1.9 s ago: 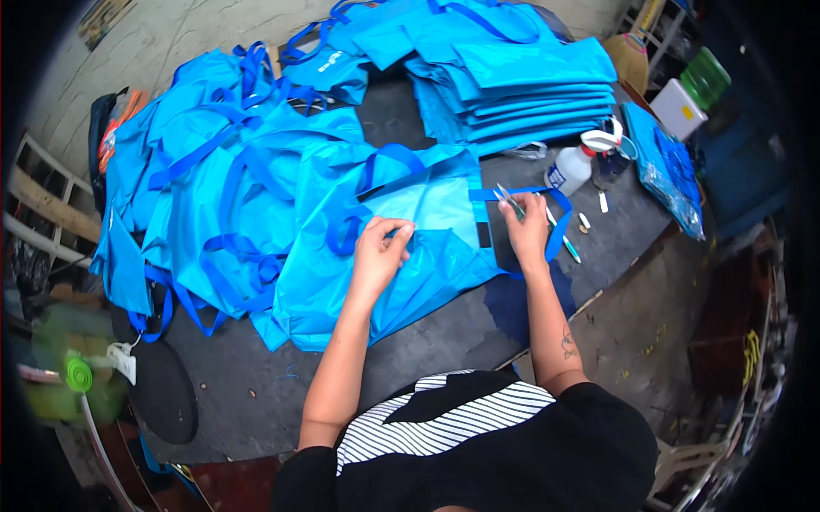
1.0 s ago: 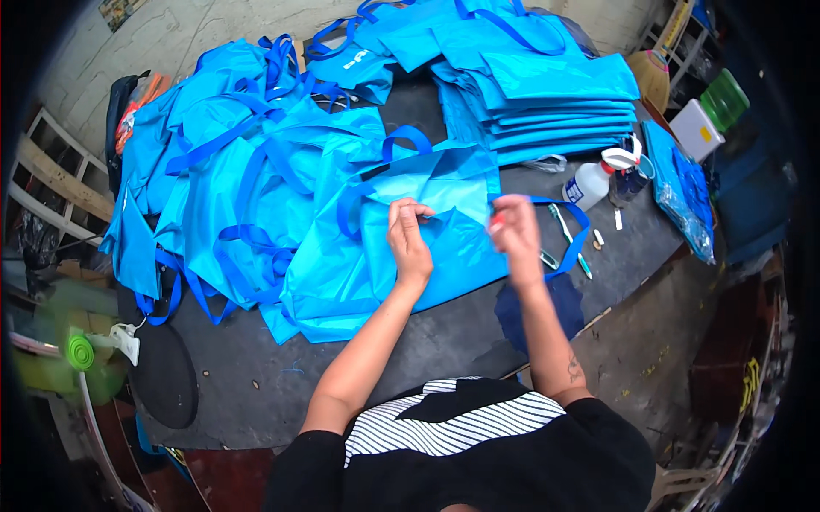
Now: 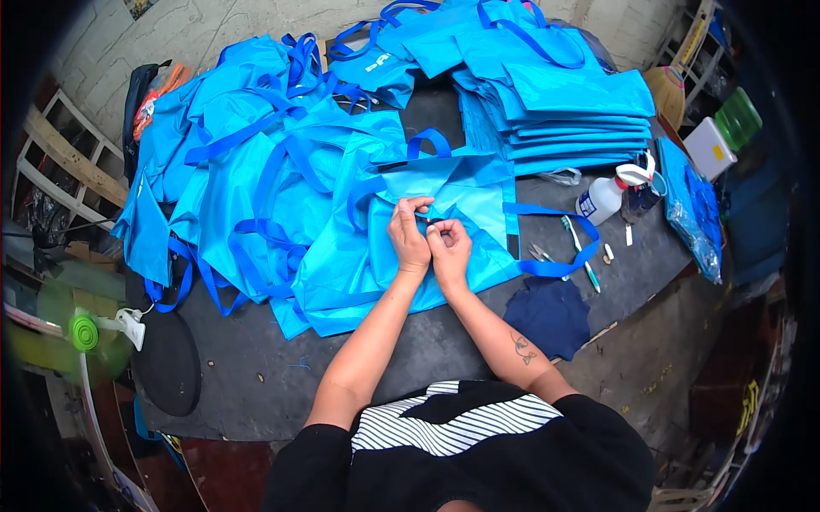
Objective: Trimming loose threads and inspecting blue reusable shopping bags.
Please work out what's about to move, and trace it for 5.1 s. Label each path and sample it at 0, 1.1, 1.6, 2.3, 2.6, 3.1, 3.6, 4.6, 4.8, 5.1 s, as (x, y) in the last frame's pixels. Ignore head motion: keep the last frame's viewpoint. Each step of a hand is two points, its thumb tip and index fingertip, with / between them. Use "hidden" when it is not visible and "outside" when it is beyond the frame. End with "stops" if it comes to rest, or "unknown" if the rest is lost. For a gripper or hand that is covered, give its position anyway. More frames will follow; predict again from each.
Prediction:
blue shopping bag: (404, 243) (406, 245) (402, 248) (412, 277) (414, 273) (397, 254) (397, 206) (298, 35) (193, 16) (367, 175)
red lighter: (443, 233) (505, 247) (520, 256) (548, 273) stops
left hand: (399, 203)/(430, 203) (471, 224)/(484, 208) (441, 238)/(436, 219) (461, 360)/(476, 331) (298, 324)/(284, 314) (323, 348)/(320, 350) (293, 6)/(285, 2) unknown
right hand: (429, 227)/(434, 229) (490, 246)/(507, 237) (546, 232)/(563, 228) (484, 292)/(456, 257) (556, 269)/(556, 246) (387, 114)/(395, 113) outside unknown

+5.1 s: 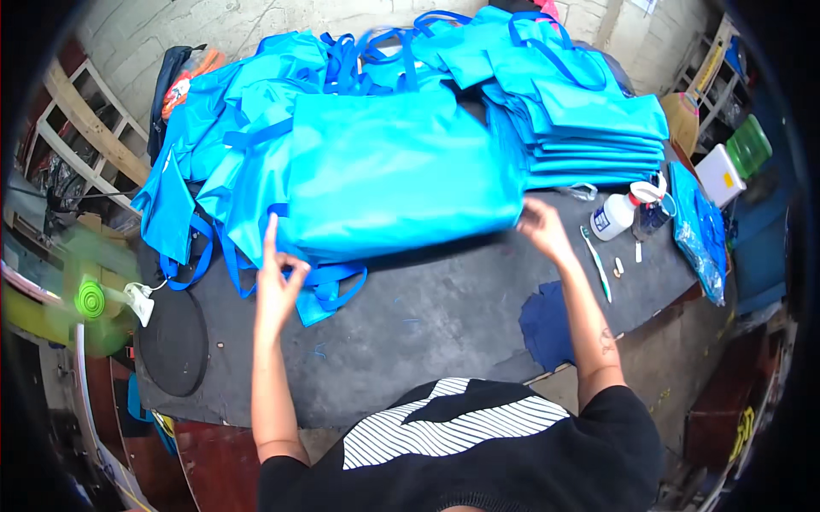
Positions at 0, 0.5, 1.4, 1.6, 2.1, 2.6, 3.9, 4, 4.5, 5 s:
blue shopping bag: (400, 173) (400, 182) (412, 199) (414, 204) (426, 239) (431, 254) (449, 276) (448, 274) (439, 267) (436, 271)
left hand: (307, 265)/(271, 218) (329, 262)/(321, 228) (324, 274)/(315, 268) (318, 278)/(308, 275) (316, 292)/(308, 287) (336, 322)/(325, 306) (364, 344)/(352, 337) (364, 334)/(353, 327) (469, 349)/(472, 310) (338, 204)/(324, 186)
right hand: (519, 224)/(516, 199) (512, 223)/(517, 191) (527, 241)/(533, 193) (535, 241)/(532, 220) (547, 256)/(547, 250) (541, 297)/(544, 291) (555, 288)/(560, 267) (558, 285)/(563, 263) (502, 277)/(515, 236) (506, 191)/(514, 193)

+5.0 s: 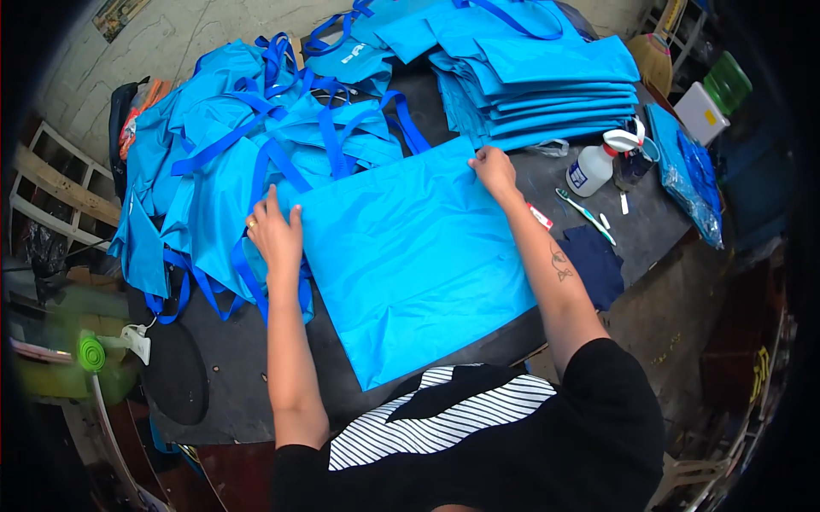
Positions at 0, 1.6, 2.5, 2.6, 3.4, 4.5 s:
blue shopping bag: (410, 256) (414, 257) (279, 82) (291, 84) (542, 18) (535, 49)
left hand: (297, 207)/(280, 192) (387, 388)/(386, 365) (48, 168)/(49, 135) (69, 146)/(72, 120) (485, 45)/(484, 46) (292, 201)/(279, 191)
right hand: (474, 161)/(482, 161) (513, 330)/(496, 300) outside outside (635, 43)/(632, 27) (417, 249)/(413, 236)

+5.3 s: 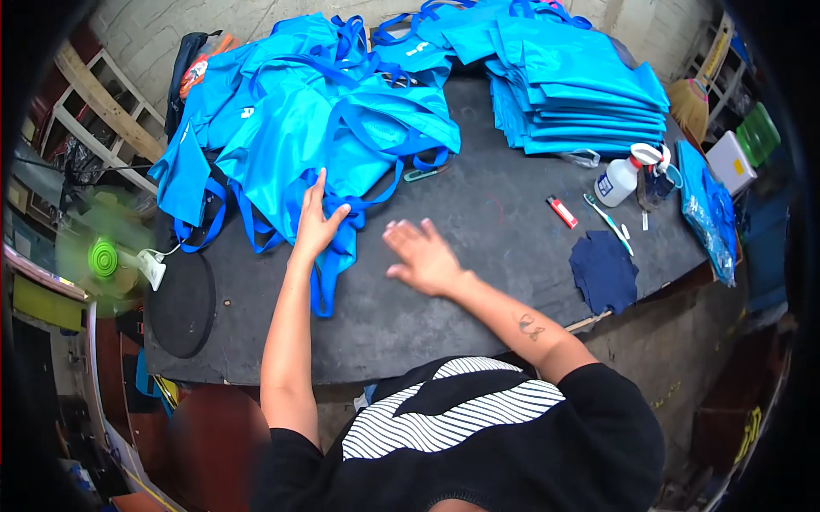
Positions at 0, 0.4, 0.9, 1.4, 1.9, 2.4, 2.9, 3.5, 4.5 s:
metal thread snips: (424, 173) (424, 173) (424, 173) (450, 185) (490, 206) (489, 206) (484, 201) hidden hidden
blue shopping bag: (288, 154) (291, 147) (291, 147) (291, 147) (291, 147) (291, 147) (291, 147) (291, 147) (265, 164)
left hand: (348, 206)/(324, 170) (346, 219)/(335, 197) (345, 220)/(335, 201) (421, 320)/(434, 301) (447, 387)/(451, 383) (451, 390)/(452, 381) (449, 366)/(459, 362) (438, 311)/(439, 310) (169, 154)/(172, 159)
right hand: (395, 270)/(393, 232) (516, 273)/(547, 247) (540, 258)/(539, 250) (447, 203)/(449, 193) (490, 227)/(488, 216) (490, 228)/(488, 216) (484, 208)/(484, 199) (382, 167)/(390, 153) (592, 114)/(593, 119)

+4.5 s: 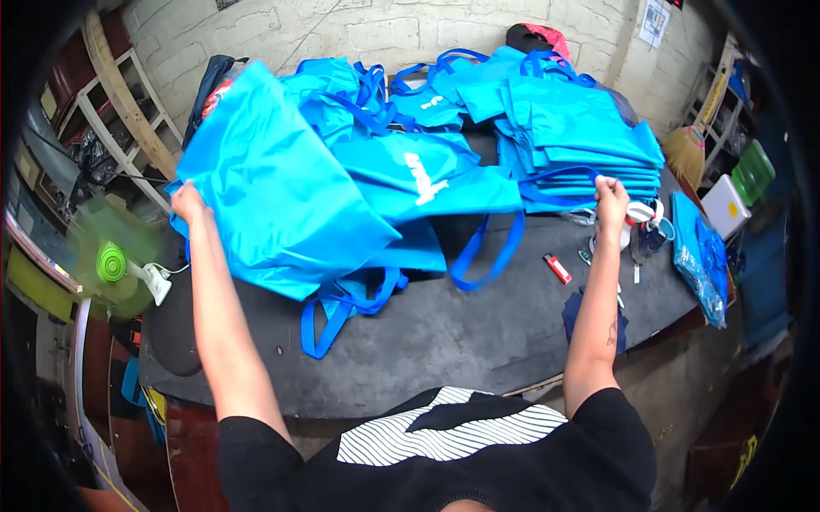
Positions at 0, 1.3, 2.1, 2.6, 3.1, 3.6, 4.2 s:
blue shopping bag: (282, 198) (399, 223) (424, 282) (420, 280) (415, 281) (468, 292) (460, 285)
left hand: (194, 174)/(196, 179) (253, 153)/(274, 142) (432, 217)/(415, 220) (471, 228)/(445, 207) (407, 152)/(413, 149) (290, 152)/(290, 151) (444, 333)/(440, 280)
right hand: (592, 178)/(594, 182) (490, 184)/(481, 172) (481, 214)/(486, 219) (460, 208)/(451, 199) (448, 261)/(466, 237) (541, 249)/(540, 245) (471, 257)/(473, 210)

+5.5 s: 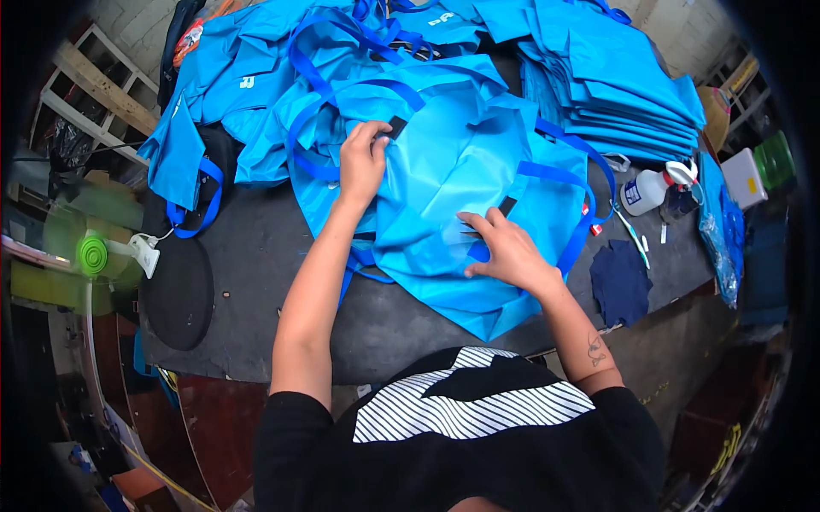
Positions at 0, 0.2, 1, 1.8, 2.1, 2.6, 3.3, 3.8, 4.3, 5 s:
metal thread snips: hidden hidden hidden (530, 163) (527, 162) (525, 163) (504, 171) stops
blue shopping bag: (455, 211) (457, 206) (473, 218) (478, 221) (479, 230) (491, 229) stops
left hand: (386, 141)/(387, 128) (376, 135)/(375, 121) (454, 109)/(462, 91) (492, 159)/(491, 142) (486, 143)/(493, 137) (490, 160)/(496, 152) (483, 158)/(483, 143) (488, 159)/(487, 144) (494, 160)/(493, 143) (492, 162)/(494, 146)
right hand: (473, 275)/(467, 212) (485, 269)/(495, 214) (488, 126)/(494, 110) (513, 165)/(527, 141) (503, 166)/(504, 159) (500, 155)/(502, 167) (512, 177)/(511, 164) (512, 174)/(515, 166) stops

